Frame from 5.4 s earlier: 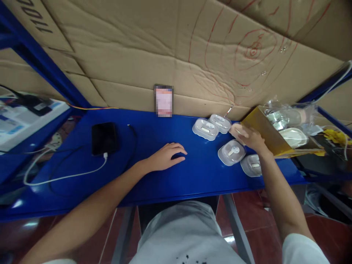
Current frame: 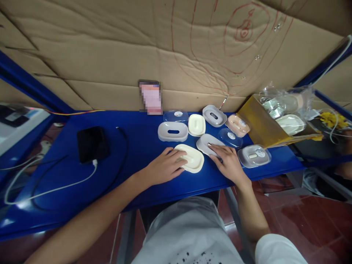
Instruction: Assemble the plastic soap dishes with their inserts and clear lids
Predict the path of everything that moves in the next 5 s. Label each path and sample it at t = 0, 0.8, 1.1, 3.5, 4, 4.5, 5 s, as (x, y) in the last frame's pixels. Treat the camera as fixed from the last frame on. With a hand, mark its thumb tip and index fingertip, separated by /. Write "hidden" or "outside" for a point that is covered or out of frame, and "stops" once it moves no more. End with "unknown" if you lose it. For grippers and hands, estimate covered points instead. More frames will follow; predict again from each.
grey slotted soap dish tray: (211, 145) (226, 147) stops
grey slotted soap dish tray: (255, 156) (255, 156) (255, 156) (255, 156) (255, 156) (259, 155) (240, 123)
cream soap dish base: hidden (204, 156) (204, 156) (204, 156) (209, 170) (220, 158) (214, 128)
clear lid with sticker: (257, 154) (257, 154) (257, 154) (257, 154) (257, 154) (263, 153) (249, 123)
left hand: (184, 167)/(186, 164) (184, 167)/(186, 164) (184, 167)/(186, 164) (183, 166)/(185, 162) (193, 185)/(201, 177) (216, 161)/(213, 160) (212, 135)/(217, 131)
right hand: (212, 155)/(208, 146) (234, 125)/(235, 117) (243, 119)/(241, 113) unknown

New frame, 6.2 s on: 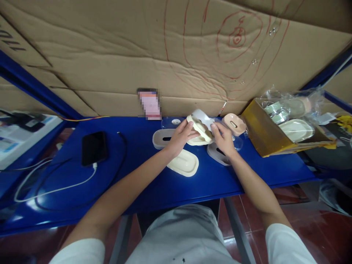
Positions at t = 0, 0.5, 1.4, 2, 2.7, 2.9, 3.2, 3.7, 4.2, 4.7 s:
grey slotted soap dish tray: (164, 139) (164, 139) (176, 147) (174, 159) (176, 156) (179, 163) (180, 163) (180, 163) (178, 162) (174, 162)
cream soap dish base: (183, 162) (183, 162) (183, 162) (174, 168) hidden hidden hidden hidden hidden hidden
cream soap dish base: (198, 140) (196, 135) (193, 134) stops
cream soap dish base: (199, 128) (180, 121) stops
clear lid with sticker: (209, 127) (209, 127) (209, 127) (209, 127) (209, 127) (209, 127) (218, 130) (203, 134) (170, 144) (169, 158)
left hand: (195, 121)/(198, 118) (180, 132)/(181, 117) (169, 157)/(171, 151) (171, 175)/(172, 165) (172, 168)/(173, 159) (175, 176)/(177, 165) (175, 177)/(177, 165) (175, 176)/(177, 165) (176, 178)/(177, 143) (175, 179)/(177, 143)
right hand: (212, 125)/(206, 125) (208, 134)/(202, 128) (184, 162)/(178, 150) (179, 176)/(171, 167) (203, 156)/(200, 153) (221, 141)/(222, 136) (224, 144)/(227, 126) unknown

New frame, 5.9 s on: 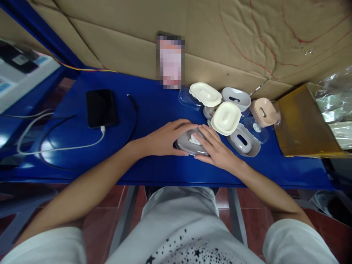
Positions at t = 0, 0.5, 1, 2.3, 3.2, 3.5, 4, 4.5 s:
grey slotted soap dish tray: (193, 143) (194, 141) (172, 132) (145, 122) stops
grey slotted soap dish tray: (243, 140) (243, 140) (243, 140) (198, 136) (203, 139) (204, 146) (202, 154) (202, 153)
cream soap dish base: (226, 118) (226, 118) (226, 118) (228, 126) (214, 165) (205, 163) (201, 170) hidden
clear lid with sticker: (194, 140) (194, 138) (173, 129) (146, 118) stops
left hand: (188, 155)/(198, 126) (187, 153)/(196, 125) (170, 144)/(170, 120) (191, 127)/(188, 130) (197, 150)/(203, 133) (194, 155)/(205, 140) (194, 171)/(208, 148) (190, 164)/(204, 150)
right hand: (195, 156)/(195, 132) (197, 157)/(193, 133) (212, 152)/(208, 137) (238, 146)/(234, 137) (233, 177)/(225, 177) (226, 150)/(223, 139) (205, 179)/(208, 157) (207, 174)/(200, 162)

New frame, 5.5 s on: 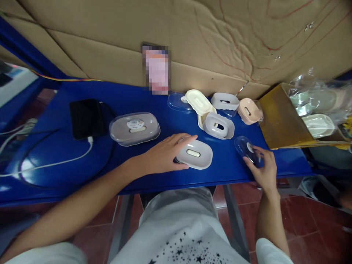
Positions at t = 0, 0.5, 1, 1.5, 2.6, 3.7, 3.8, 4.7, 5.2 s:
grey slotted soap dish tray: (219, 126) (219, 126) (219, 126) (219, 127) (217, 142) (245, 151) (240, 147) (196, 161) (179, 164)
grey slotted soap dish tray: (194, 154) (195, 154) (193, 154) (146, 160) (128, 148) stops
cream soap dish base: (204, 120) (204, 120) (204, 120) (204, 120) (204, 120) (207, 153) (204, 159) hidden hidden
cream soap dish base: (199, 102) (199, 102) (199, 102) (199, 102) (200, 101) (186, 128) (186, 128) (186, 128) (201, 131)
clear lid with sticker: (247, 150) (196, 151) (194, 150) (145, 158) (127, 145) stops
left hand: (187, 165)/(198, 137) (188, 170)/(198, 131) (188, 167)/(199, 137) (147, 173)/(138, 146) (190, 122)/(195, 107) (203, 170)/(210, 159) (199, 172)/(206, 160) (189, 174)/(194, 152) (172, 177)/(175, 164)
right hand: (245, 158)/(253, 146) (198, 170)/(194, 153) (194, 170)/(190, 151) (221, 144)/(223, 130) (222, 158)/(217, 153) (265, 145)/(255, 145) (258, 141)/(250, 141) (203, 176)/(194, 162) (208, 143)/(206, 132)

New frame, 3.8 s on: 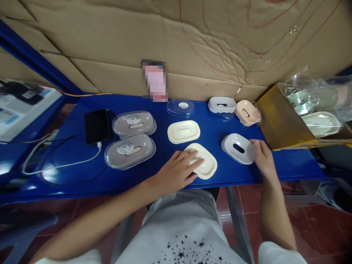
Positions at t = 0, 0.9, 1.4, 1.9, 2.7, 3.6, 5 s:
grey slotted soap dish tray: (239, 148) (192, 162) (174, 165) (171, 161) (179, 150) (183, 135) (192, 106)
grey slotted soap dish tray: (222, 105) (222, 105) (222, 105) (222, 105) (222, 105) (222, 105) (204, 126)
cream soap dish base: (184, 131) (184, 131) (198, 134) (221, 132) (221, 132) (221, 132) (192, 136)
clear lid with sticker: (180, 108) (180, 108) (180, 108) (182, 113) (180, 147) (183, 132) (193, 102)
left hand: (196, 174)/(203, 162) (187, 176)/(190, 154) (169, 178)/(172, 165) (167, 174)/(169, 164) (177, 163)/(164, 138) (171, 160)/(168, 141) (187, 147)/(190, 136)
right hand: (256, 141)/(249, 142) (200, 178)/(190, 163) (205, 145)/(203, 135) (185, 129)/(181, 114) (187, 160)/(175, 147) (188, 145)/(181, 130) (206, 134)/(200, 130)

